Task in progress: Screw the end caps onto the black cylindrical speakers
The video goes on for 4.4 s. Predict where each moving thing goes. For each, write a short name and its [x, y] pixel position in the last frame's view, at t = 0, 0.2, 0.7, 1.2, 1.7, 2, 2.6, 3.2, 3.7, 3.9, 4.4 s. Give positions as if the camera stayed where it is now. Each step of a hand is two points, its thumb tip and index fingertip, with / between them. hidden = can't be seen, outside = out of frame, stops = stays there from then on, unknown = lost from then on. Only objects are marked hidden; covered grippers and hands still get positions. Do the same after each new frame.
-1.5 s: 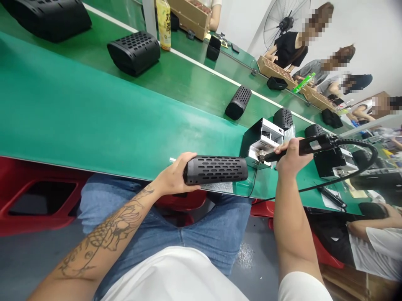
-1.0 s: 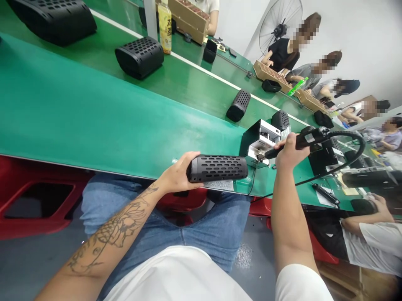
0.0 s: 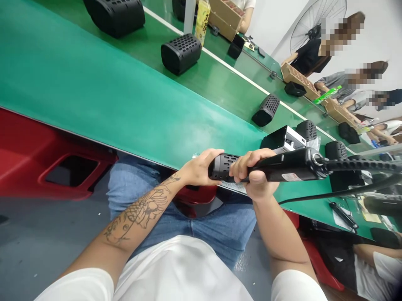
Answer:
black electric screwdriver: [280, 166] [274, 168] [267, 176] [333, 153] [359, 182] [336, 180] [314, 169] [346, 157] [350, 172] [346, 182] [296, 173]
black perforated speaker: [231, 168] [232, 168] [229, 167] [230, 164] [227, 159] [227, 160] [227, 160] [228, 163] stops
left hand: [220, 183]/[224, 152] [220, 183]/[224, 152] [220, 181]/[219, 153] [234, 221]/[252, 216] [232, 175]/[242, 150] [232, 175]/[242, 150] [232, 175]/[241, 150] [235, 178]/[242, 152] [224, 178]/[234, 152] stops
right hand: [250, 176]/[251, 166] [241, 181]/[245, 169] [238, 190]/[242, 176] [331, 141]/[322, 147] [351, 174]/[332, 169] [321, 176]/[310, 169] [289, 170]/[287, 169] [336, 145]/[327, 150] [343, 164]/[326, 161] [336, 188]/[309, 170] [264, 177]/[263, 171]

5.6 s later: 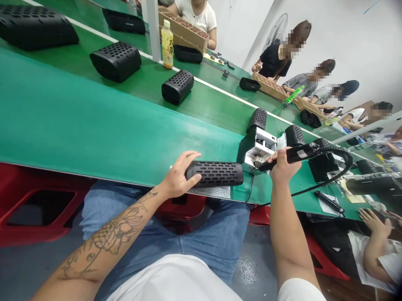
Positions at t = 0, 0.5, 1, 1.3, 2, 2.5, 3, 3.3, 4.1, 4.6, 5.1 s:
black electric screwdriver: [293, 155] [240, 172] [222, 174] [223, 173] [290, 150] [295, 162] [312, 180] [308, 194] [277, 181] [301, 151] [305, 168]
black perforated speaker: [214, 174] [201, 177] [194, 175] [195, 174] [224, 105] [227, 120] stops
black perforated speaker: [178, 87] [178, 87] [178, 87] [178, 87] [178, 87] [194, 83] [203, 143] [215, 182] [212, 178] stops
left hand: [201, 176]/[201, 155] [199, 190]/[197, 157] [200, 190]/[198, 158] [200, 191]/[199, 159] [209, 132]/[198, 111] [196, 104]/[181, 86] [181, 160]/[172, 133] [190, 191]/[193, 165] [191, 194]/[193, 166] [195, 191]/[198, 164] [197, 193]/[199, 162]
right hand: [284, 147]/[283, 152] [222, 195]/[218, 168] [193, 195]/[201, 179] [191, 196]/[200, 181] [279, 143]/[279, 149] [292, 161]/[285, 159] [304, 181]/[291, 173] [297, 197]/[287, 185] [254, 189]/[256, 184] [294, 143]/[289, 148] [299, 167]/[285, 159]

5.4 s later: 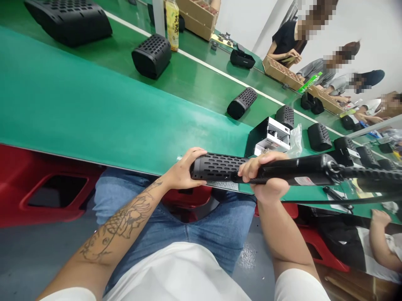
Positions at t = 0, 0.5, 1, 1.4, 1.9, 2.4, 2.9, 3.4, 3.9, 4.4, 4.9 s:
black electric screwdriver: [290, 171] [303, 186] [306, 210] [305, 214] [292, 180] [273, 170] [273, 168] [310, 144] [273, 172] [237, 170] [235, 166]
black perforated speaker: [219, 168] [220, 167] [220, 167] [221, 166] [220, 167] [217, 167] [218, 166] [223, 166] [215, 169] [209, 169] [211, 170]
left hand: [205, 183]/[207, 153] [211, 192]/[214, 169] [215, 188]/[220, 189] [216, 191]/[222, 191] [202, 180]/[206, 152] [202, 183]/[207, 154] [202, 180]/[205, 152] [204, 183]/[206, 153] [206, 184]/[208, 154] [208, 185]/[209, 155] [208, 182]/[204, 154]
right hand: [278, 186]/[262, 165] [322, 210]/[275, 177] [376, 261]/[291, 203] [273, 275]/[289, 212] [284, 194]/[261, 171] [249, 185]/[249, 176] [253, 177]/[251, 168] [301, 134]/[297, 141] [267, 198]/[242, 165] [205, 190]/[216, 172] [210, 190]/[215, 171]

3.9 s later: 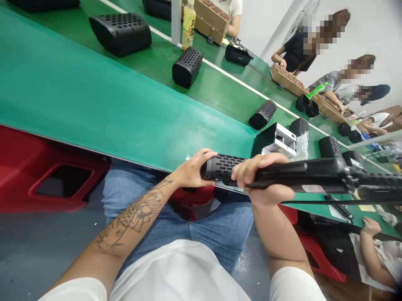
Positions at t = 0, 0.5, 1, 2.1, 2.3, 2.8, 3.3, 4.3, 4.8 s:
black electric screwdriver: [295, 175] [258, 171] [253, 167] [333, 177] [313, 171] [305, 170] [318, 157] [295, 162] [281, 159]
left hand: [213, 183]/[218, 154] [215, 185]/[219, 156] [216, 181]/[214, 155] [228, 178]/[240, 154] [229, 178]/[241, 154] [230, 177]/[241, 154] [232, 180]/[239, 153] [204, 175]/[207, 144] [206, 176]/[208, 143]
right hand: [292, 198]/[262, 167] [229, 187]/[234, 172] [230, 188]/[231, 171] [327, 178]/[306, 167] [301, 172]/[291, 167] [286, 175]/[281, 171] [307, 155]/[294, 153] [283, 169]/[269, 159] [258, 170]/[255, 163]

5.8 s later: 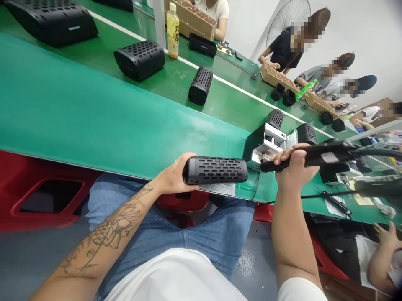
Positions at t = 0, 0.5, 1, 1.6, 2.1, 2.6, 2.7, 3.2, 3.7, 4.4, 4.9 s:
black electric screwdriver: [308, 156] [243, 163] [235, 167] [318, 147] [306, 154] [331, 170] [338, 180] [319, 186] [297, 184] [326, 161] [313, 161]
black perforated speaker: [215, 171] [209, 170] [208, 171] [213, 137] [241, 98] [249, 109] stops
black perforated speaker: [200, 85] [200, 85] [200, 85] [200, 85] [200, 85] [222, 80] [220, 96] [221, 176] [219, 175] stops
left hand: [196, 186]/[196, 155] [199, 188]/[198, 156] [200, 188]/[200, 157] [201, 154]/[191, 130] [238, 115]/[227, 100] [205, 103]/[189, 81] [194, 121]/[178, 93] [192, 187]/[198, 157] stops
right hand: [299, 149]/[293, 149] [219, 183]/[219, 161] [198, 194]/[209, 174] [304, 137]/[295, 139] [296, 152]/[292, 154] [330, 172]/[313, 161] [339, 181]/[321, 168] [328, 199]/[297, 177] [284, 189]/[274, 181] [322, 154]/[308, 153] [309, 150]/[301, 153]

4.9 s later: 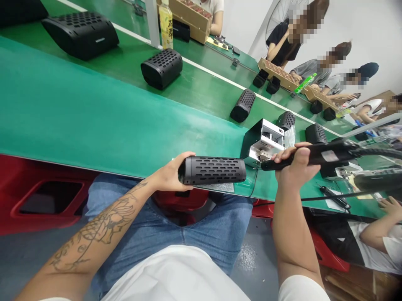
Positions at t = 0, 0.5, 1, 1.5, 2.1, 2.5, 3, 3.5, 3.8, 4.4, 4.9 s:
black electric screwdriver: [309, 156] [265, 168] [261, 172] [310, 143] [294, 173] [226, 165] [225, 170] [299, 157] [298, 143] [307, 174] [282, 159]
black perforated speaker: [212, 171] [211, 171] [212, 171] [212, 170] [213, 169] [209, 170] [210, 170] [206, 171] [211, 171] [207, 163] [208, 164]
left hand: [190, 187]/[194, 155] [192, 187]/[197, 156] [193, 187]/[197, 157] [191, 186]/[193, 155] [193, 186]/[195, 154] [196, 188]/[197, 155] [197, 188]/[199, 157] [203, 203]/[182, 177] [217, 223]/[240, 223] [215, 179]/[224, 152] [216, 178]/[225, 153]
right hand: [305, 145]/[297, 148] [244, 169]/[247, 167] [232, 181]/[238, 175] [298, 133]/[293, 140] [283, 181]/[265, 165] [195, 179]/[207, 167] [188, 188]/[206, 174] [284, 154]/[271, 146] [292, 131]/[290, 138] [295, 176]/[283, 165] [260, 161]/[263, 160]

